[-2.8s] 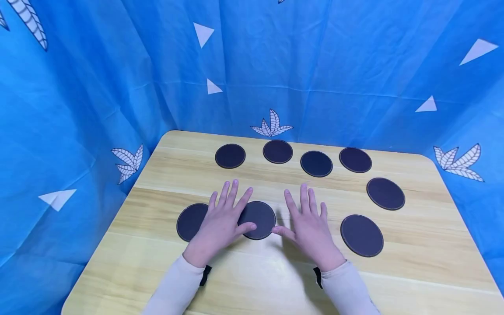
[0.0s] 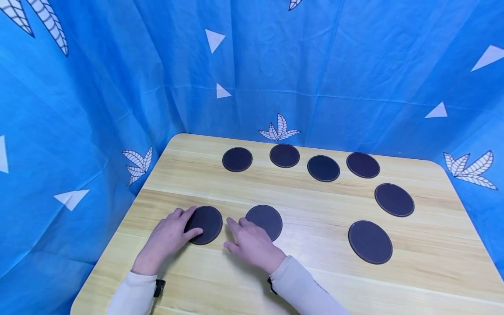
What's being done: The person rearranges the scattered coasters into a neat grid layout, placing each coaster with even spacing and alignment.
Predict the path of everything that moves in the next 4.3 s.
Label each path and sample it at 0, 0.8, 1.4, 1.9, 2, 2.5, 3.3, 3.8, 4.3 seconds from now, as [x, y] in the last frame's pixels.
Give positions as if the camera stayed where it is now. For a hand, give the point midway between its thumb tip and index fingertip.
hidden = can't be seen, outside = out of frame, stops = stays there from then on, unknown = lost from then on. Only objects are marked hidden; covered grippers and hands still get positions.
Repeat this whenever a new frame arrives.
dark round coaster: [203, 225] [203, 225] [203, 224] [206, 214] [207, 212] [212, 205] [219, 196] [224, 191] [228, 187]
left hand: [195, 219] [188, 226] [188, 222] [190, 214] [190, 211] [192, 204] [201, 196] [208, 190] [210, 184]
right hand: [223, 232] [216, 224] [212, 223] [216, 211] [217, 209] [222, 201] [228, 193] [234, 188] [238, 184]

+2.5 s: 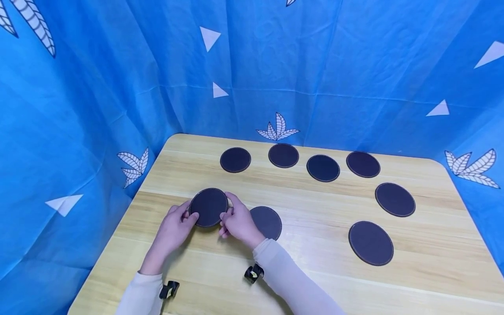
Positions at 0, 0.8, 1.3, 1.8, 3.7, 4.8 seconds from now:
dark round coaster: [209, 207] [217, 198] [222, 193] [226, 189] [228, 182] [229, 182]
left hand: [189, 206] [199, 198] [206, 192] [208, 186] stops
right hand: [220, 203] [226, 195] [233, 189] [236, 185] [238, 180] [254, 181]

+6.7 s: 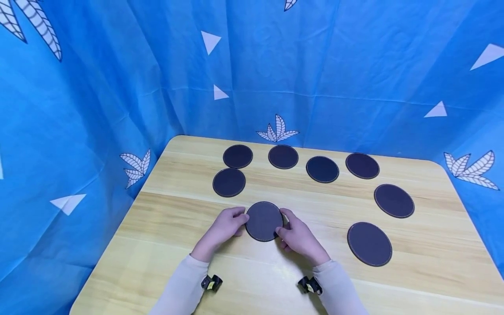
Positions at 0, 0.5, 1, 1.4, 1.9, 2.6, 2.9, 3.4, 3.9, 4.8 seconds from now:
dark round coaster: [264, 221] [262, 213] [262, 201] [263, 197] [262, 193] [262, 186] stops
left hand: [244, 214] [244, 209] [244, 198] [245, 196] [246, 191] [247, 185] stops
right hand: [274, 220] [275, 212] [276, 201] [275, 197] [274, 192] [273, 185] stops

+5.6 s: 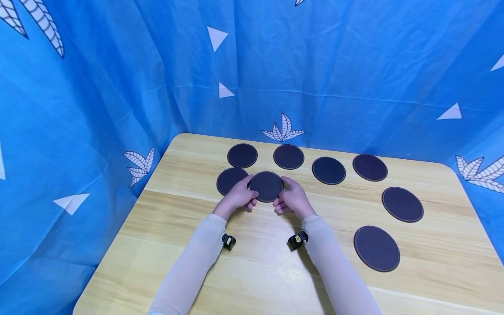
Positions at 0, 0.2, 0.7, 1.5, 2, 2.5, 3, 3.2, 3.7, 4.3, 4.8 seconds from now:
dark round coaster: [376, 249] [376, 249] [376, 249] [376, 249] [376, 249] [376, 249] [376, 249] [373, 247] [368, 241] [352, 227] [339, 214]
left hand: [253, 184] [252, 185] [254, 184] [260, 186] [296, 208] [330, 228] [353, 241] [358, 243] [348, 236] [331, 223] [320, 211]
right hand: [278, 185] [278, 186] [284, 189] [292, 190] [335, 202] [390, 229] [393, 243] [390, 245] [386, 244] [368, 228] [354, 214]

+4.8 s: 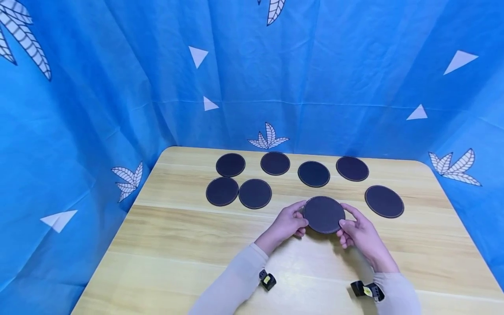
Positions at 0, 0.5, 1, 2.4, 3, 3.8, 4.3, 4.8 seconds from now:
dark round coaster: [324, 214] [315, 209] [309, 204] [290, 194] stops
left hand: [306, 213] [298, 207] [292, 201] [276, 193] stops
right hand: [338, 213] [329, 207] [322, 202] [302, 192] [301, 191] [299, 194] stops

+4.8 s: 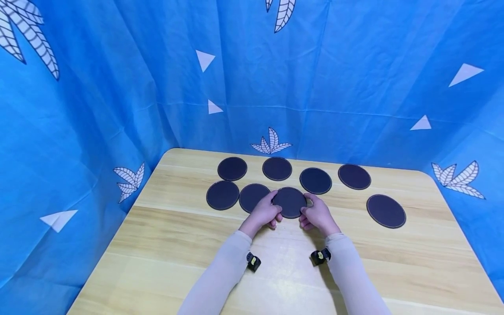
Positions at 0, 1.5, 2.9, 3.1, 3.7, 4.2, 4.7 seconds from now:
dark round coaster: [386, 211] [386, 211] [386, 211] [386, 211] [382, 210] [373, 203] [358, 202]
left hand: [276, 199] [313, 202] [378, 209] [379, 209] [363, 207] [356, 199] [342, 197]
right hand: [301, 202] [320, 199] unknown

